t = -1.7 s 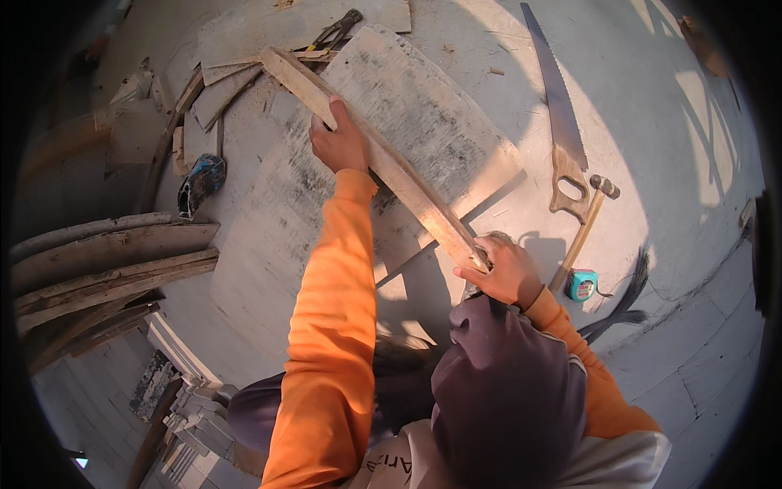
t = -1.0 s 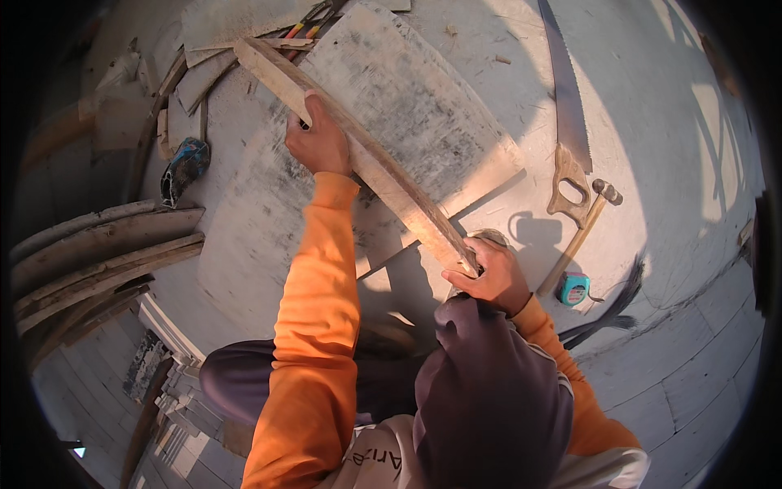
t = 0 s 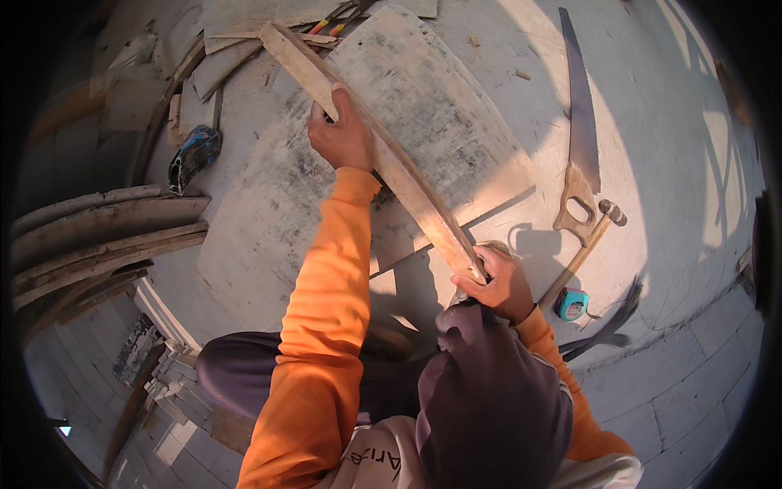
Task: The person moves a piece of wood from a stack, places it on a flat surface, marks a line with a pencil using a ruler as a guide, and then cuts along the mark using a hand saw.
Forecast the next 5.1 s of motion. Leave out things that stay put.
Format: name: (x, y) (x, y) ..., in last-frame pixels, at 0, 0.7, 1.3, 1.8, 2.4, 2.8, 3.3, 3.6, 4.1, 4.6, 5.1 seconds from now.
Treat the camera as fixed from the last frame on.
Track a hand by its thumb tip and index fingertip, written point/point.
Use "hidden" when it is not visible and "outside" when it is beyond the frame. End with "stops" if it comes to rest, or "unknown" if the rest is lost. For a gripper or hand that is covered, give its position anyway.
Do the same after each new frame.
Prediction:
long wooden batten: (381, 149) (384, 148) (384, 150) (385, 150) (393, 147) (393, 145) (391, 145) (390, 148) (392, 150) (396, 152) (399, 151)
right hand: (456, 280)/(474, 252) (455, 281)/(472, 253) (455, 281)/(473, 251) (453, 282)/(475, 249) (456, 283)/(475, 252) (456, 284)/(477, 256) (455, 285)/(474, 256) (455, 286)/(474, 251) (455, 285)/(472, 254) (457, 286)/(473, 252) (481, 236)/(487, 211)

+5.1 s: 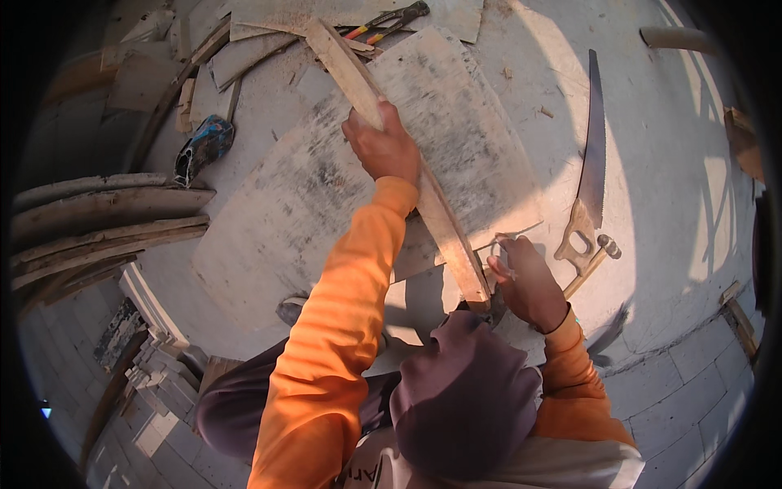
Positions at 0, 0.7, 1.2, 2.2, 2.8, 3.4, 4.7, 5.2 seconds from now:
thin marking pencil: (499, 242) (376, 54) (367, 65) (372, 63) (374, 54) (414, 136) (478, 260) (479, 256)
left hand: (382, 99)/(370, 105) (369, 101)/(369, 101) stops
right hand: (491, 262)/(499, 238) (386, 61)/(392, 60) (383, 81)/(380, 76) (386, 68)/(387, 68) (391, 57)/(395, 57) (427, 137)/(428, 136) (492, 275)/(480, 251) (491, 263)/(480, 245)

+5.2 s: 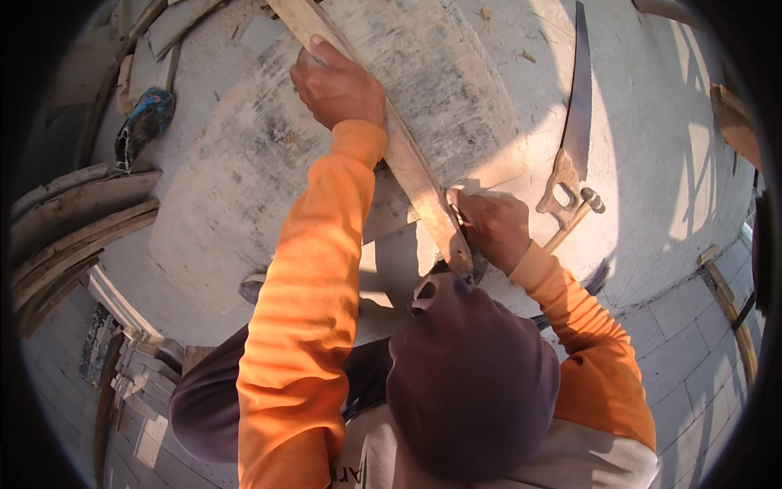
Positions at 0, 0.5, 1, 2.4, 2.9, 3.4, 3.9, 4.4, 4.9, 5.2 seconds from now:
long wooden batten: (392, 127) (389, 118) (390, 129) (529, 91) (638, 193) (635, 211) (633, 232) stops
large stained plywood sheet: (315, 149) (315, 149) (315, 149) (315, 149) (305, 153) (302, 137) (191, 115) (156, 110) (161, 111) (155, 114)
short flat wooden plank: hidden hidden hidden hidden hidden hidden (340, 162) (327, 119) (326, 119) (319, 128)
thin marking pencil: (455, 210) (388, 55) (322, 8) hidden hidden hidden hidden hidden hidden hidden
left hand: (320, 40)/(318, 50) (321, 41)/(318, 49) (319, 41)/(323, 49) (529, 64)/(504, 62) (326, 51)/(266, 43) (257, 64)/(231, 79) (71, 139)/(78, 158) (49, 171)/(53, 198) (56, 127)/(56, 159) (51, 128)/(55, 161)
right hand: (469, 218)/(455, 199) (409, 66)/(404, 57) (339, 11)/(345, 13) (531, 271)/(585, 225) (588, 248)/(616, 254) (592, 239)/(618, 245) (464, 154)/(481, 127) (336, 174)/(354, 118) (351, 158)/(354, 100) (354, 166)/(351, 108)

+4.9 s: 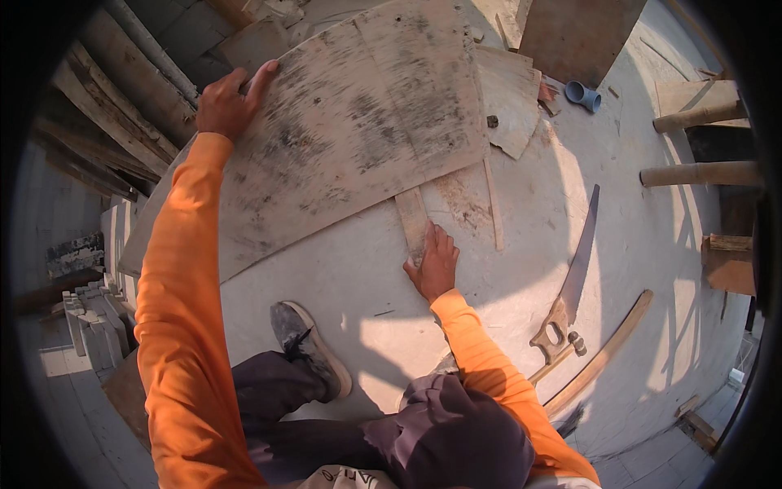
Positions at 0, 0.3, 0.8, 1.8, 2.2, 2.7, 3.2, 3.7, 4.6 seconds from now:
large stained plywood sheet: (324, 141) (320, 139) (326, 142) (329, 136) (324, 135) (305, 140) (305, 142) (307, 140) (241, 197)
hand saw with wooden handle: (574, 281) (574, 281) (574, 281) (574, 281) (574, 281) (573, 279) (580, 283) (571, 168) (511, 104)
short flat wooden plank: (413, 222) (407, 226) (402, 224) (366, 217) (382, 207) (386, 232) stops
left hand: (276, 70)/(245, 87) (275, 66)/(244, 87) (289, 59)/(260, 77) (281, 58)/(254, 70) (285, 63)/(252, 69) (335, 61)/(296, 33) (351, 62)/(302, 46) (356, 37)/(300, 50) (390, 58)/(326, 77)
right hand: (409, 262)/(432, 221) (409, 269)/(427, 225) (397, 255)/(416, 216) (363, 248)/(379, 208) (374, 241)/(397, 203) (521, 329)/(547, 322) (564, 337)/(565, 330) (575, 316)/(572, 303) (549, 267)/(557, 234)

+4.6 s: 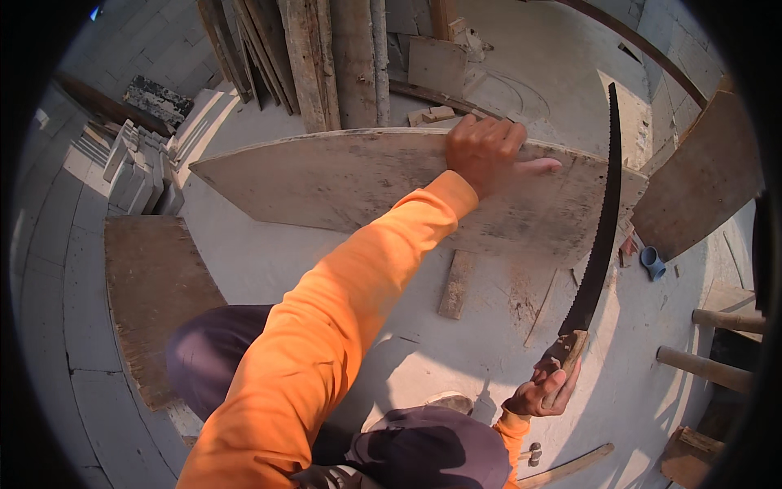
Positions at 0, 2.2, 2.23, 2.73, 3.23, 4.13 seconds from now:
large stained plywood sheet: (397, 186) (468, 180) stops
hand saw with wooden handle: (602, 244) (553, 237) (553, 237) (550, 238) (554, 214) (571, 188)
left hand: (556, 168)/(510, 149) (575, 127)/(550, 115) (574, 127)/(550, 115) (570, 134)/(549, 109) (566, 135)/(547, 117) (517, 163)/(531, 118)
right hand: (565, 373)/(580, 354) (515, 318)/(538, 308) (515, 318)/(538, 308) (513, 320)/(535, 312) (520, 293)/(545, 284) (544, 249)/(568, 238)

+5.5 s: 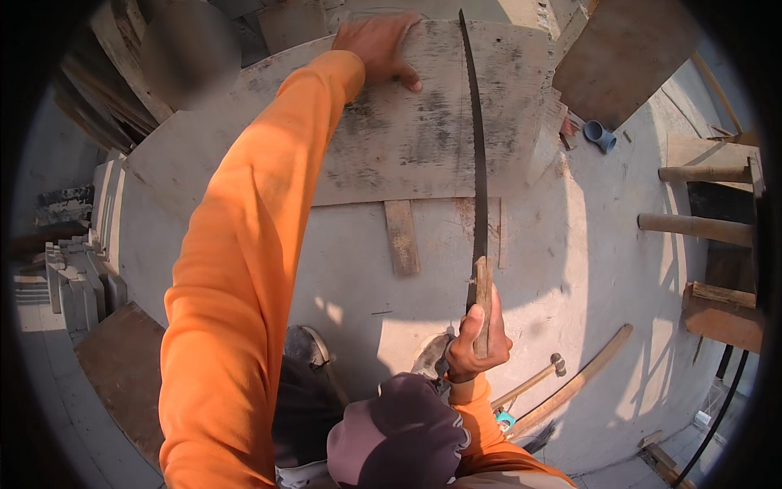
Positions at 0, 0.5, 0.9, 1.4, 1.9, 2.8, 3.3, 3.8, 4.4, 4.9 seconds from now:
hand saw with wooden handle: (480, 183) (484, 180) (480, 145) (479, 128) (484, 164) (477, 118) (474, 119) (479, 134) (490, 200) (498, 202)
right hand: (476, 288)/(493, 265) (479, 298)/(497, 276) (482, 269)/(498, 246) (487, 239)/(504, 215) (482, 288)/(500, 265) (482, 217)/(500, 194) (481, 221)/(499, 196) (486, 241)/(502, 217) (487, 303)/(500, 276) (494, 308)/(503, 284)

